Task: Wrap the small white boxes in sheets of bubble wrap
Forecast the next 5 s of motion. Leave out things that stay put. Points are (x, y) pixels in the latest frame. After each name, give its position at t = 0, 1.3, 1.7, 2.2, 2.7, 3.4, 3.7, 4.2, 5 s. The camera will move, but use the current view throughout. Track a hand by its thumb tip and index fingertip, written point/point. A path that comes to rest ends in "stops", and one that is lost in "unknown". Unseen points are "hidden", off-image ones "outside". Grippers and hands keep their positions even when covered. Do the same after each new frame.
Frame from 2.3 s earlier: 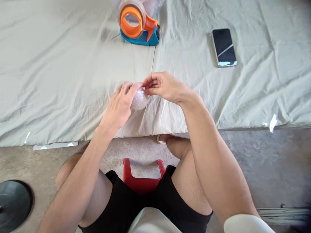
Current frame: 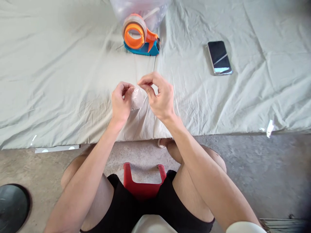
bubble wrap sheet: (138, 98) (140, 98) (138, 97) (137, 96) (134, 96) (133, 115) (133, 110) (130, 106) (134, 108)
strip of clear tape: hidden hidden hidden hidden hidden hidden (141, 102) (145, 101) (165, 93)
left hand: (132, 85)/(133, 91) (140, 85)/(139, 98) (138, 81)/(136, 97) (140, 83)/(144, 86) (144, 92)/(146, 94) (150, 92)/(140, 97) (136, 93)/(135, 97) (132, 85)/(128, 89) (147, 97)/(141, 88)
right hand: (140, 83)/(136, 88) (151, 89)/(143, 98) (150, 89)/(146, 94) (148, 95)/(142, 101) (148, 99)/(137, 104) (151, 103)/(138, 108) (152, 103)/(139, 108) (157, 104)/(144, 109) (163, 90)/(164, 83)

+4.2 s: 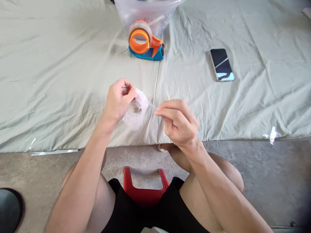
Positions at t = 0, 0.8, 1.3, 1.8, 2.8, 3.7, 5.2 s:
bubble wrap sheet: (135, 111) (140, 113) (140, 115) (138, 117) (139, 117) (142, 119) (143, 102)
small white box with red label: (137, 106) hidden hidden hidden hidden (138, 118) (173, 87)
strip of clear tape: (153, 107) (171, 99) (198, 149) (204, 143) (205, 138) hidden hidden
left hand: (138, 89)/(133, 93) (154, 102)/(148, 93) (145, 99)/(147, 95) (139, 101)/(146, 98) (141, 101)/(146, 100) (141, 93)/(149, 97) (128, 104)/(139, 90)
right hand: (165, 109)/(152, 115) (170, 96)/(170, 88) (194, 138)/(199, 142) (207, 140)/(204, 133) (204, 135)/(205, 127) (184, 121)/(175, 108) (171, 87)/(171, 79)

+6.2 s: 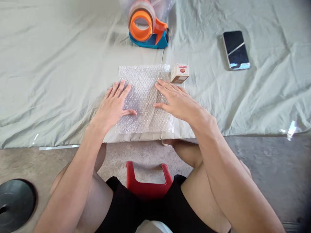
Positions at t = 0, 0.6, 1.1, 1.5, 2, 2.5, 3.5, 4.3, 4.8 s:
bubble wrap sheet: (145, 98) (146, 98) (146, 98) (146, 98) (146, 98) (144, 105) (142, 100) (147, 102) (147, 103)
small white box with red label: (180, 73) (180, 73) (180, 73) (188, 72) (175, 69) (144, 93) (143, 87) stops
left hand: (134, 109)/(131, 85) (129, 101)/(130, 87) (130, 101)/(131, 88) (126, 101)/(129, 89) (129, 104)/(129, 90) (128, 105)/(128, 89) (127, 104)/(124, 87) (126, 80)/(122, 89) (133, 81)/(124, 94)
right hand: (155, 105)/(151, 83) (166, 79)/(160, 73) (181, 74)/(181, 56) (176, 77)/(183, 62) (168, 78)/(174, 62) (147, 101)/(136, 86) (146, 92)/(138, 77) (158, 83)/(164, 85) (150, 75)/(152, 76)

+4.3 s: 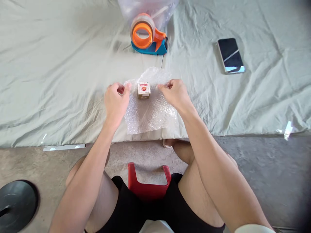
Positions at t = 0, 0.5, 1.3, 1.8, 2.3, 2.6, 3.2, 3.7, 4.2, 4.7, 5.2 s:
bubble wrap sheet: (148, 104) (148, 105) (145, 104) (145, 104) (146, 102) (146, 105) (149, 110) (148, 112) (150, 106) (143, 102) (145, 90)
left hand: (128, 84)/(125, 92) (135, 85)/(127, 97) (140, 84)/(143, 91) (138, 89)/(141, 84) (141, 90)/(141, 91) (139, 90)/(141, 85) (136, 89)/(142, 94) (130, 101)/(145, 93) (136, 94)/(143, 95) (142, 92)/(141, 95) (142, 95)/(141, 81)
right hand: (158, 86)/(163, 88) (150, 79)/(152, 81) (148, 89)/(140, 92) (147, 86)/(152, 80) (145, 88)/(143, 84) (147, 88)/(146, 86) (151, 91)/(147, 89) (159, 100)/(140, 87) (150, 95)/(140, 92) (148, 93)/(143, 93) (147, 93)/(145, 90)

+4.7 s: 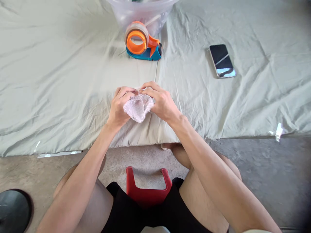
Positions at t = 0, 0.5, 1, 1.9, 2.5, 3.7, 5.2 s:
bubble wrap sheet: (138, 106) (140, 95) (138, 89) (139, 96) (137, 95) (137, 99) (138, 98)
left hand: (137, 96)/(136, 100) (137, 100)/(135, 87) (136, 89)/(128, 85) (134, 90)/(137, 89) (142, 101)/(138, 88) (127, 94)/(125, 75) (148, 105)/(141, 88)
right hand: (143, 97)/(138, 97) (143, 97)/(140, 95) (138, 92)/(146, 104) (136, 86)/(139, 92) (139, 88)/(135, 90) (135, 108)/(134, 95) (136, 107)/(129, 85)

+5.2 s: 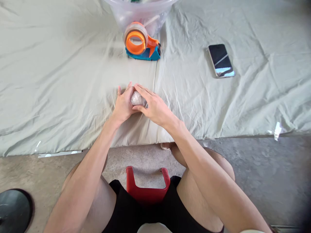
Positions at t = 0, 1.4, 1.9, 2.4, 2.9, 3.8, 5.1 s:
bubble wrap sheet: (138, 98) (137, 112) (138, 112) (141, 112) (142, 96) (143, 96) (143, 99)
strip of clear tape: (206, 145) (206, 145) (206, 145) (206, 145) (206, 145) (206, 145) (144, 93)
left hand: (148, 105)/(141, 88) (136, 110)/(136, 109) (136, 117)/(141, 111) (140, 121)/(143, 108) (134, 103)/(142, 95) (136, 106)/(144, 93) (138, 97)/(143, 97)
right hand: (135, 107)/(129, 85) (142, 120)/(133, 113) (152, 115)/(134, 115) (149, 116)/(142, 107) (142, 106)/(141, 89) (211, 140)/(205, 136) (137, 93)/(137, 87)

